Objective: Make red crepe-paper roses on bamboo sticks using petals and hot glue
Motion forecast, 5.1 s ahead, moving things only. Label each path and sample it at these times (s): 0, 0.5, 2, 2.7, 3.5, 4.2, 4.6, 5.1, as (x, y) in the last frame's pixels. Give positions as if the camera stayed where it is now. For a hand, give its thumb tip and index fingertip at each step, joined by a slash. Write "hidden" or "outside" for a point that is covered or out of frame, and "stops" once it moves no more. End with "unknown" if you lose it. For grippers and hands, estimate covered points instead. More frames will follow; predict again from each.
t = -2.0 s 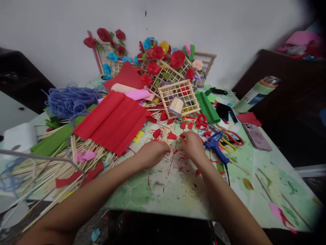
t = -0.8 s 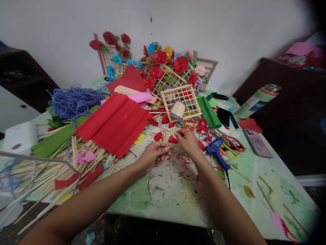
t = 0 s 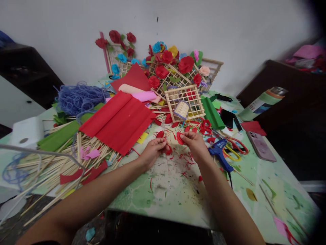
red crepe-paper petal: (180, 138) (172, 145) (171, 149) (172, 148) (174, 145) (174, 150) stops
left hand: (169, 142)/(167, 145) (175, 147)/(170, 148) (173, 146)/(168, 149) (174, 148)/(169, 149) (170, 145)/(168, 149) (173, 149)/(169, 150) (171, 147)/(168, 149) (171, 147)/(168, 149)
right hand: (179, 135)/(180, 138) (173, 144)/(174, 144) (173, 146)/(172, 147) (176, 144)/(174, 152) (177, 148)/(172, 147) (177, 145)/(177, 149) stops

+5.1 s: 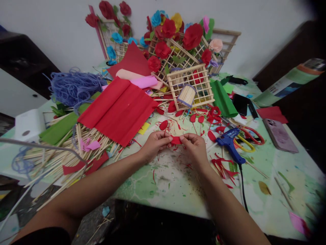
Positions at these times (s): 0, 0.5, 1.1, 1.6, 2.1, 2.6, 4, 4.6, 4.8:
red crepe-paper petal: (176, 140) (176, 138) (177, 141) (181, 138) (182, 156) (183, 157) (182, 150) (181, 151) (183, 150)
left hand: (174, 138)/(170, 140) (174, 137)/(171, 140) (173, 137)/(170, 138) (180, 142)/(176, 144) (185, 159)/(180, 162) (186, 161)/(181, 164) (181, 148)/(179, 146) (179, 149)/(178, 147) (179, 148)/(177, 148)
right hand: (179, 137)/(179, 141) (181, 136)/(179, 140) (178, 138)/(179, 139) (182, 136)/(183, 137) (181, 150)/(182, 153) (183, 137)/(183, 139) (221, 151)/(231, 143) (229, 145)/(236, 145) (232, 145)/(238, 145)

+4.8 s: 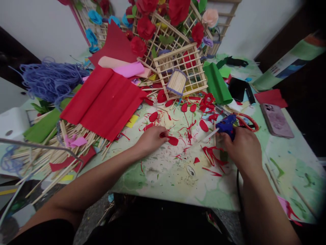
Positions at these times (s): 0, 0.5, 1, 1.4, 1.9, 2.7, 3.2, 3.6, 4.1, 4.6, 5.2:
red crepe-paper petal: (173, 141) (176, 138) (177, 138) (177, 138) (178, 138) (177, 138) (177, 138) (177, 138) (177, 139) (177, 138) (188, 148)
blue hot glue gun: (227, 126) (218, 144) (199, 150) (197, 151) (196, 150) (196, 151) (196, 152) (194, 151) (198, 151) (223, 133) (220, 132)
left hand: (168, 139)/(167, 139) (168, 137)/(171, 137) (169, 141)/(169, 143) (169, 142)/(169, 144) (170, 143)/(173, 145) (170, 143)/(173, 144) (170, 142)/(173, 143) (170, 142)/(173, 144) (170, 142)/(173, 144) (170, 141)/(172, 143) (182, 145)/(181, 145)
right hand: (223, 133)/(230, 134) (218, 156)/(211, 147) (199, 158)/(199, 157) (199, 159)/(199, 162) (196, 158)/(198, 161) (197, 158)/(199, 162) (198, 160)/(200, 164) (196, 160)/(198, 162) (201, 160)/(202, 162) (217, 140)/(227, 139) (203, 151)/(204, 140)

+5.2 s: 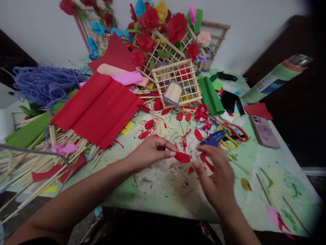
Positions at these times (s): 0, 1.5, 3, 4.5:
red crepe-paper petal: (182, 157) (169, 176) (175, 206) (171, 138)
left hand: (176, 155)/(176, 154) (168, 174)/(164, 171) (173, 200)/(172, 199) (169, 133)/(168, 134)
right hand: (197, 161)/(198, 150) (172, 131)/(175, 130) (176, 142)/(176, 145) (182, 140)/(179, 142)

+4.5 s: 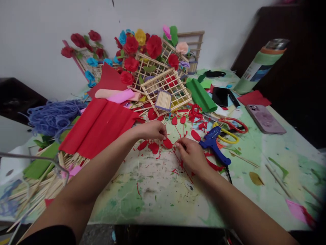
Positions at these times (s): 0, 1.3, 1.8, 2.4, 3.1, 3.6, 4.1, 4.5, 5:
left hand: (164, 139)/(164, 140) (167, 142)/(166, 142) (165, 141)/(166, 142) (167, 134)/(165, 135) (164, 144)/(164, 142) (169, 138)/(168, 133) (175, 142)/(172, 131) (175, 142)/(173, 132) (173, 136)/(170, 142)
right hand: (178, 144)/(176, 146) (176, 148)/(176, 149) (175, 149)/(176, 149) (177, 148)/(175, 150) (177, 148)/(175, 149) (176, 148)/(176, 154) stops

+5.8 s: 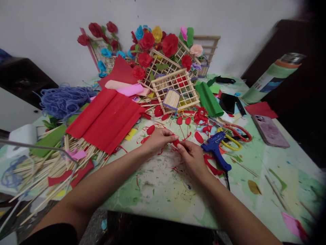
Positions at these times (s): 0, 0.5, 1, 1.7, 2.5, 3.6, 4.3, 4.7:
red crepe-paper petal: (175, 142) (180, 137) (178, 136) (178, 140) (169, 128) (172, 129) (179, 132) (185, 139)
left hand: (181, 137)/(175, 141) (183, 141)/(177, 144) (181, 137)/(176, 141) (183, 142)/(178, 145) (173, 131)/(173, 130) (174, 126)/(171, 133) (181, 137)/(178, 140) (185, 145)/(181, 147)
right hand: (178, 145)/(177, 150) (182, 142)/(182, 148) (181, 143)/(180, 147) (183, 142)/(183, 147) (180, 145)/(178, 153) (177, 146)/(178, 155) (182, 143)/(180, 149) (184, 142)/(184, 147)

